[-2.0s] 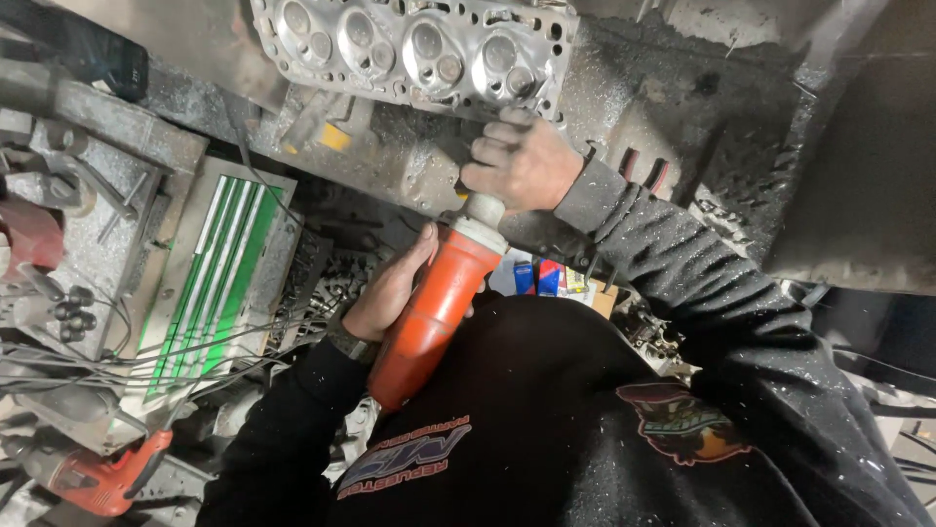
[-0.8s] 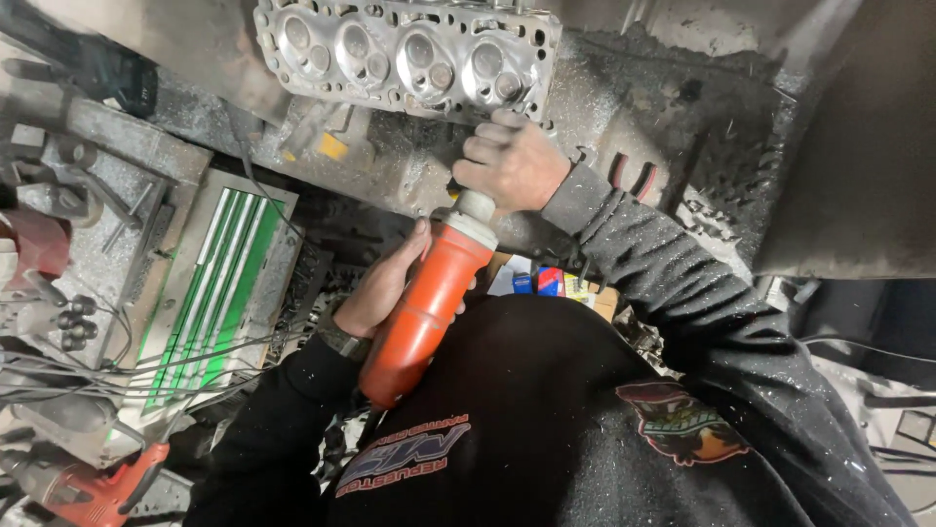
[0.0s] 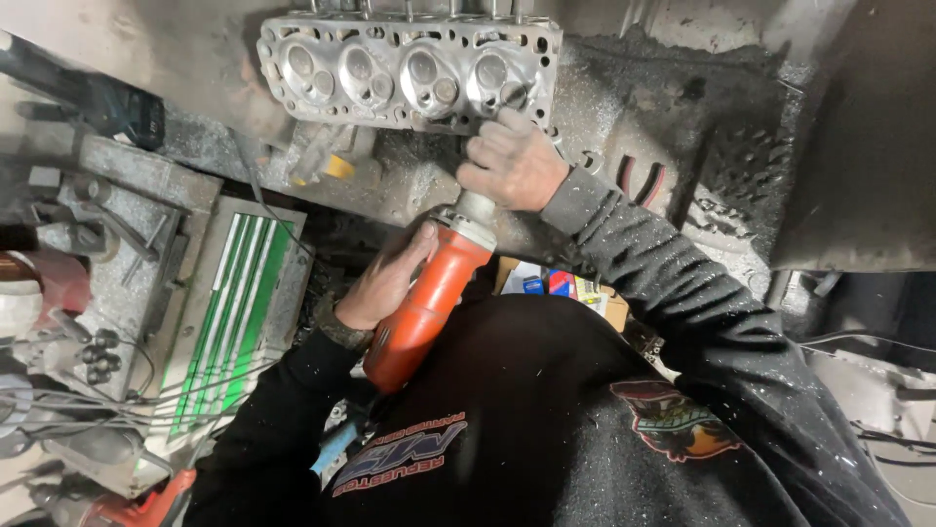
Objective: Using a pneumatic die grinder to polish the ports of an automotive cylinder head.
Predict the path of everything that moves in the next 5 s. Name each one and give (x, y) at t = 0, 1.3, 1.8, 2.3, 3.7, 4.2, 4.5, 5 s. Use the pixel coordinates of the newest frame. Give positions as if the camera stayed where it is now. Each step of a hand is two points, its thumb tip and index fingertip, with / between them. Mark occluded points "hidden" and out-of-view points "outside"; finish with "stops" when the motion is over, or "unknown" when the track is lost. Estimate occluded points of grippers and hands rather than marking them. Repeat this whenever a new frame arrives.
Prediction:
orange die grinder: (453, 261) (455, 274) (457, 274) (451, 276) (401, 292) (411, 288) (417, 278) (417, 276)
left hand: (426, 227)/(436, 252) (410, 245)/(469, 267) (413, 248)/(470, 271) (406, 248)/(462, 266) (366, 274)/(369, 302) (374, 260)/(407, 260) (380, 241)/(425, 274) (381, 244)/(424, 273)
right hand: (475, 180)/(476, 176) (474, 208)/(449, 183) (480, 202)/(447, 183) (479, 208)/(447, 189) (428, 214)/(428, 207) (450, 200)/(446, 199) (456, 207)/(439, 188) (449, 213)/(445, 193)

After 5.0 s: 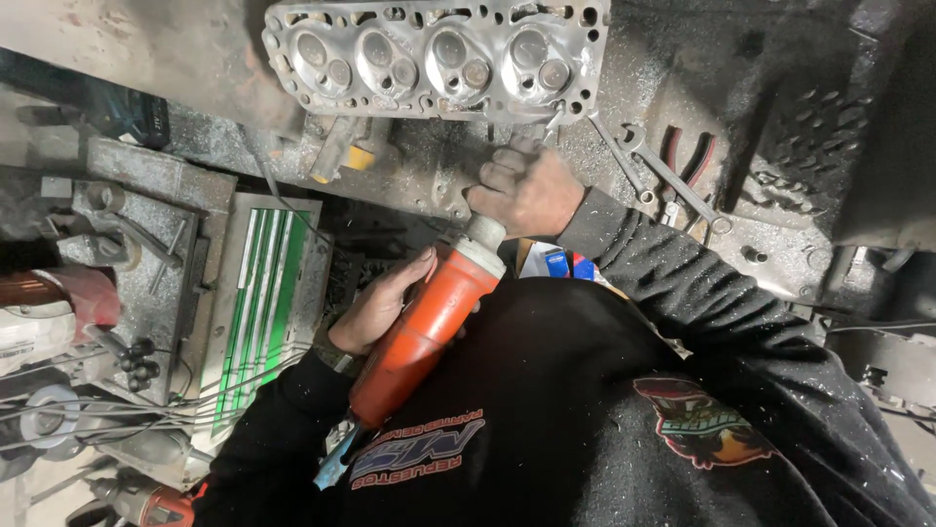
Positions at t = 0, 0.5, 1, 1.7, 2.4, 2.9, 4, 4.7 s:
right hand: (490, 217)/(486, 199) (489, 205)/(487, 198) (493, 205)/(487, 197) (491, 215)/(480, 194) (486, 215)/(478, 194) (487, 215)/(471, 190) (480, 220)/(467, 191) (480, 227)/(461, 192)

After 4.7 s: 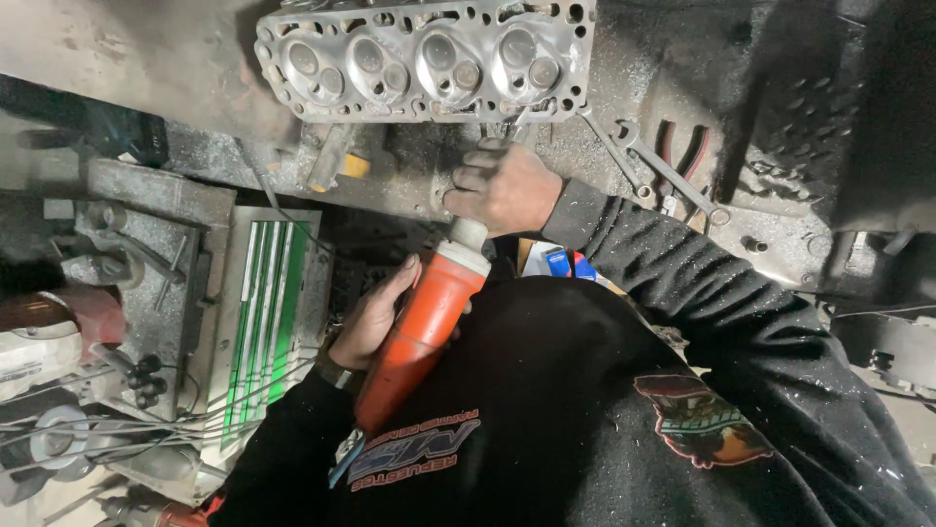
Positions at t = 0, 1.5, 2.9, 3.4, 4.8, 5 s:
orange die grinder: (449, 287) (437, 297) (440, 299) (442, 299) (437, 307) (436, 308)
left hand: (407, 260)/(456, 279) (399, 272)/(446, 295) (399, 274)/(449, 294) (405, 281)/(455, 300) (397, 286)/(447, 293) (396, 287)/(447, 291)
right hand: (475, 232)/(454, 199) (467, 231)/(442, 213) (466, 227)/(449, 212) (476, 242)/(444, 221) (439, 229)/(446, 218) (453, 236)/(433, 229)

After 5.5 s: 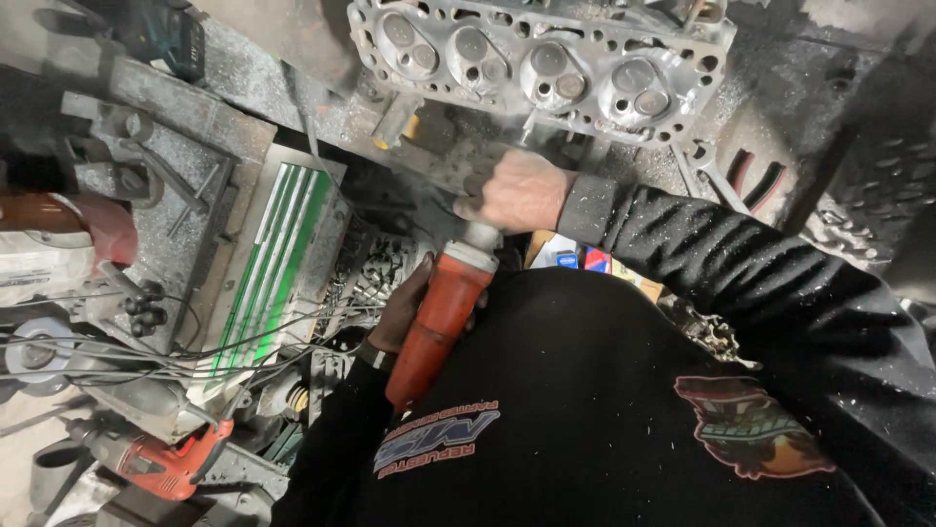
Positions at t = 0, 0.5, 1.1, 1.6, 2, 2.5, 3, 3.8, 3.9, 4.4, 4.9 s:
right hand: (472, 209)/(482, 196) (480, 207)/(463, 207) (481, 205)/(458, 200) (495, 214)/(463, 203) (497, 225)/(477, 210) stops

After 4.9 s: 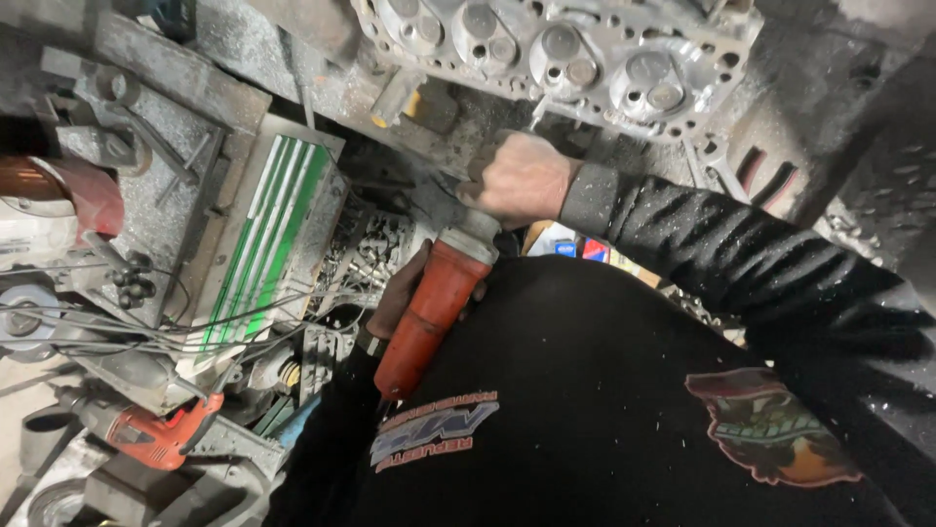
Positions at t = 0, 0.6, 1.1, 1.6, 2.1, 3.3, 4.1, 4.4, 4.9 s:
orange die grinder: (456, 269) (456, 266) (461, 265) (456, 263) (453, 265) (443, 260) (439, 255) (436, 261) (437, 266)
left hand: (423, 239)/(475, 264) (424, 240)/(474, 258) (423, 239)/(474, 255) (419, 241)/(474, 254) (412, 242)/(464, 262) (404, 239)/(459, 262) (397, 234)/(453, 260) (398, 241)/(452, 260) (398, 241)/(456, 260)
right hand: (501, 208)/(481, 188) (507, 196)/(510, 189) (494, 197)/(466, 186) (484, 199)/(460, 188) (487, 205)/(459, 187) (478, 201)/(452, 182) (482, 202)/(439, 180) (486, 199)/(441, 185) (476, 201)/(447, 193)

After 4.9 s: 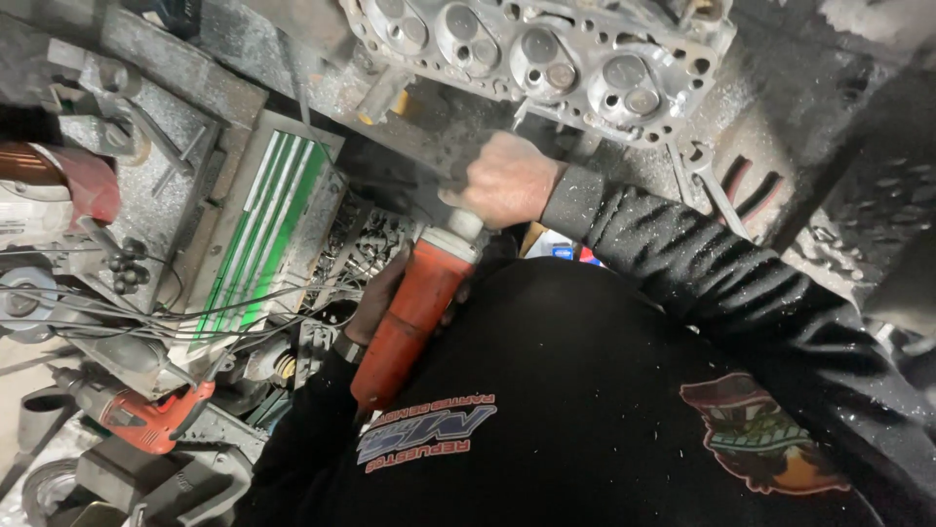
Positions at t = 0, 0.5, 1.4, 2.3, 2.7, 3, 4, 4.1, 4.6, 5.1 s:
orange die grinder: (439, 268) (444, 260) (442, 258) (447, 259) (447, 270) (437, 267) (312, 250) (303, 242) (268, 226) (259, 222)
aluminum cylinder head: (528, 57) (528, 57) (528, 57) (528, 57) (528, 57) (528, 57) (528, 57) (528, 57) (529, 18) (536, 18)
left hand: (400, 242)/(457, 262) (401, 237)/(458, 261) (402, 235)/(457, 262) (404, 232)/(460, 263) (407, 235)/(453, 267) (397, 241)/(437, 265) (329, 287)/(332, 228) (303, 284)/(303, 225) (264, 264)/(265, 207) (262, 264)/(265, 211)
right hand: (479, 204)/(451, 195) (472, 212)/(450, 183) (488, 198)/(445, 185) (496, 210)/(450, 185) (483, 199)/(464, 187) (475, 191)/(454, 186) (372, 134)/(324, 105) (440, 51)/(383, 57) (481, 85)/outside (489, 102)/outside

